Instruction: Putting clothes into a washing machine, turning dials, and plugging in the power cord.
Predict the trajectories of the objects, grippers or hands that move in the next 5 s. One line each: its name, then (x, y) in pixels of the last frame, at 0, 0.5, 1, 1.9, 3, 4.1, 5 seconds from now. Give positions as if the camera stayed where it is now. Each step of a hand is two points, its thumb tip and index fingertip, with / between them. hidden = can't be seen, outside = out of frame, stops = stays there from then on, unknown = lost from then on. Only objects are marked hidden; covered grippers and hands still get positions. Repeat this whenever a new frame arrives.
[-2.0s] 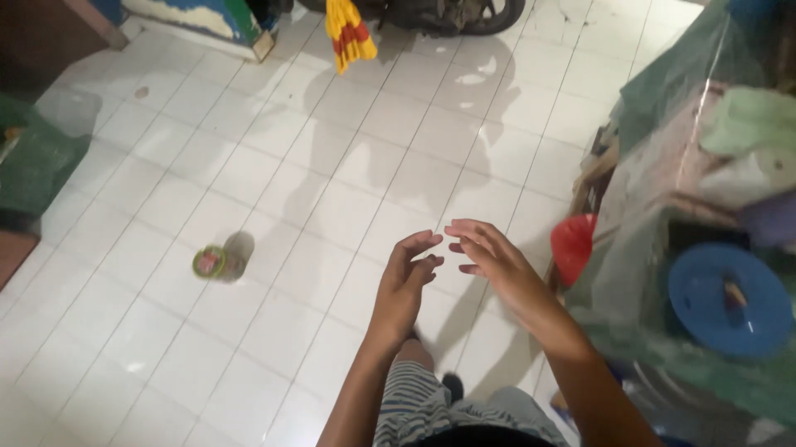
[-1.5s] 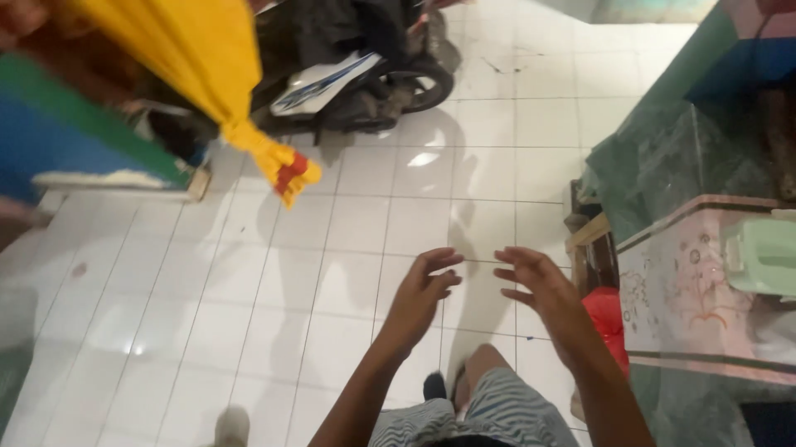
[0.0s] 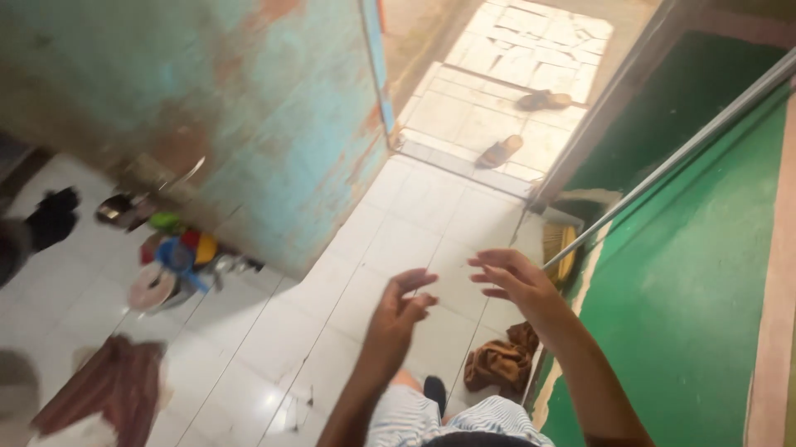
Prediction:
left hand: (425, 299)/(426, 274) (447, 9)/(454, 12) outside outside outside outside outside
right hand: (493, 268)/(482, 259) (512, 12)/(506, 20) outside outside outside outside outside

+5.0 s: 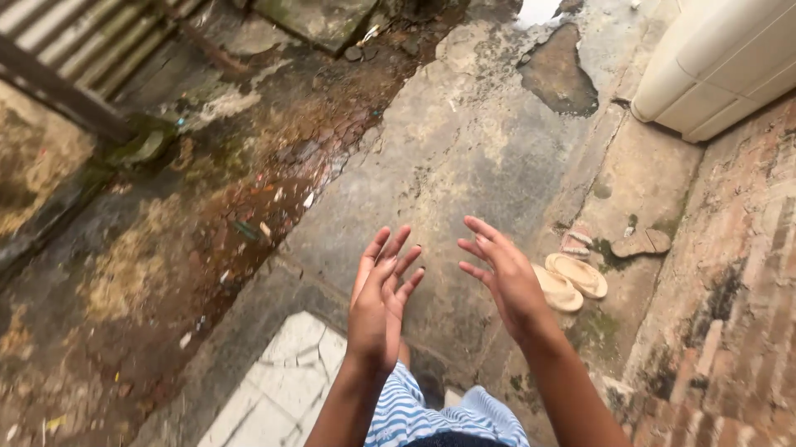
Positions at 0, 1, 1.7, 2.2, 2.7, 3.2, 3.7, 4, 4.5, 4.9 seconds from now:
left hand: (387, 262)/(388, 231) outside outside outside outside outside unknown
right hand: (484, 242)/(469, 223) outside outside outside outside outside outside outside outside outside

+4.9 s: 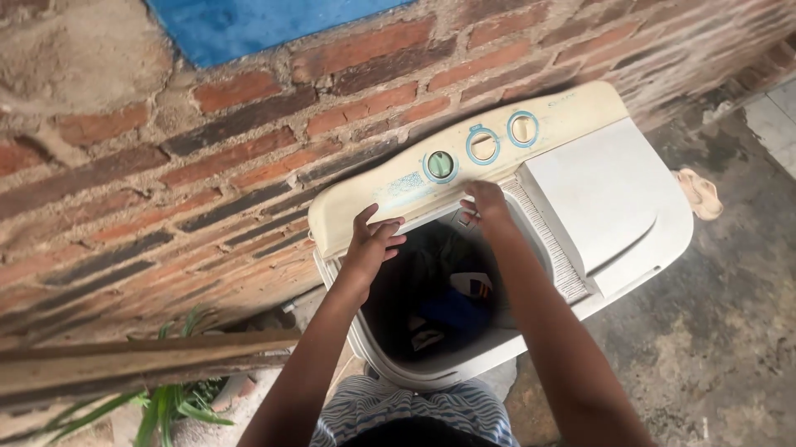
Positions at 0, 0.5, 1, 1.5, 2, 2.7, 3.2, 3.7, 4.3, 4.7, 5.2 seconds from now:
cream selector dial with blue ring: (483, 145) (483, 149) (480, 150) (472, 171) stops
ribbed drain hose: hidden hidden hidden hidden hidden hidden hidden (299, 297) (301, 299) (292, 305) (287, 308)
left hand: (392, 222)/(374, 209) (367, 227)/(353, 218) (376, 235)/(368, 226) (344, 265)/(341, 257) (279, 310)/(283, 300) (172, 363)/(187, 354) (215, 355)/(226, 347) (270, 323)/(272, 318) (280, 320)/(279, 313) (280, 296)/(291, 304) (303, 306)/(304, 303)
right hand: (471, 181)/(468, 184) (470, 141)/(481, 161) (480, 159)/(490, 147) (421, 257)/(429, 240) (350, 306)/(356, 295) (254, 338)/(268, 330) (280, 351)/(290, 346) (296, 321)/(290, 314) (286, 308)/(288, 303) (283, 303)/(283, 295) (298, 303)/(297, 291)

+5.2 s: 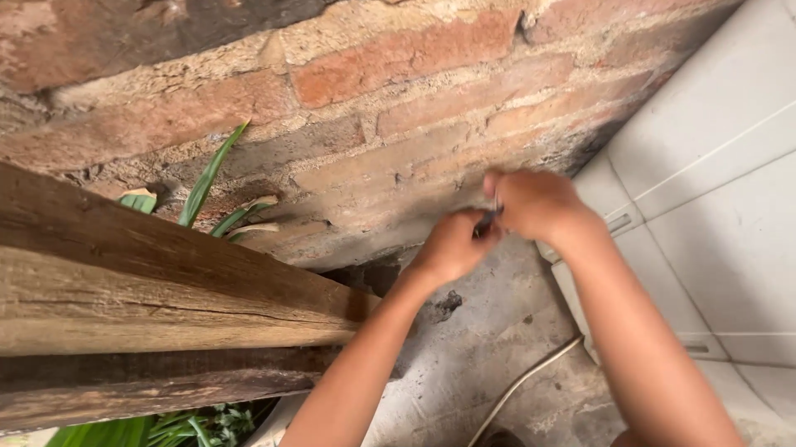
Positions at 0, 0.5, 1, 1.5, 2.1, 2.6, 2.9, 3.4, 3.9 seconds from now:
ribbed drain hose: (488, 222) (670, 139) outside hidden hidden hidden hidden hidden hidden
left hand: (502, 237)/(497, 232) (586, 197)/(583, 200) (679, 193)/(668, 211) unknown

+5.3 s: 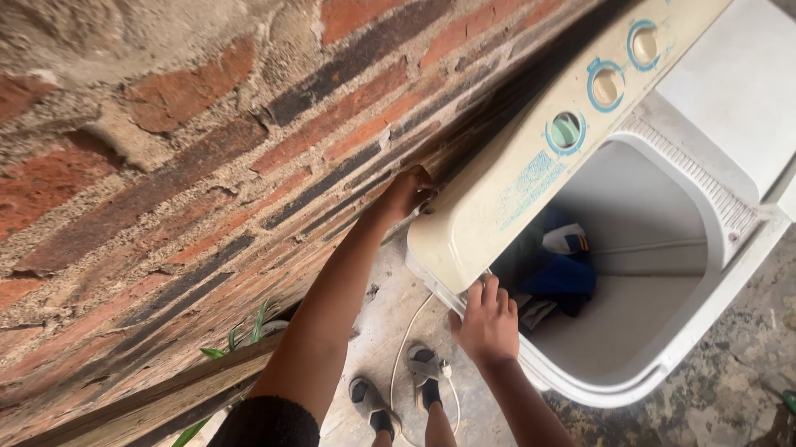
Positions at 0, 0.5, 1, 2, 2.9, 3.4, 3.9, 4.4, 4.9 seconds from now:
white power cord with plug: (446, 370) (446, 370) (446, 370) (446, 370) (446, 370) (443, 369) (406, 368) (334, 298) (367, 228)
left hand: (434, 187)/(437, 181) (403, 256)/(395, 236) (442, 276)/(416, 253) (394, 414)/(367, 380) outside/(401, 446) (407, 400)/(402, 389) (411, 413)/(393, 389) (330, 382)/(324, 373) (367, 274)/(362, 273)
right hand: (456, 314)/(479, 287) (456, 319)/(477, 295) (439, 278)/(463, 269) (450, 413)/(448, 390) outside/(447, 428) (436, 396)/(445, 378) (401, 398)/(405, 383) (411, 353)/(432, 313) (425, 282)/(458, 238)

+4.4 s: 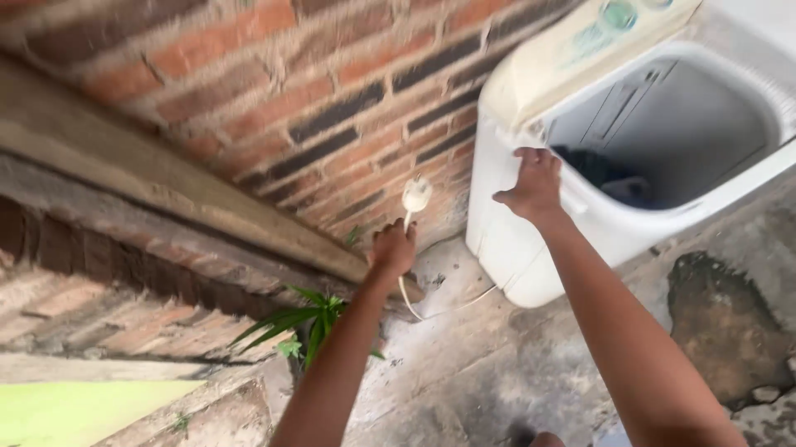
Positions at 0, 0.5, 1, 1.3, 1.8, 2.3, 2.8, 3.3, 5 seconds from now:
white power cord with plug: (417, 195) (452, 137) (420, 137) (435, 85) outside outside outside outside outside
left hand: (412, 229)/(405, 233) (456, 133)/(450, 143) (426, 118)/(416, 111) (422, 70)/(429, 46) unknown
right hand: (490, 202)/(512, 162) (506, 147)/(536, 136) (520, 152)/(553, 119) (553, 128)/(585, 96) (550, 159)/(575, 122) (532, 186)/(560, 152) (498, 153)/(505, 154) outside outside

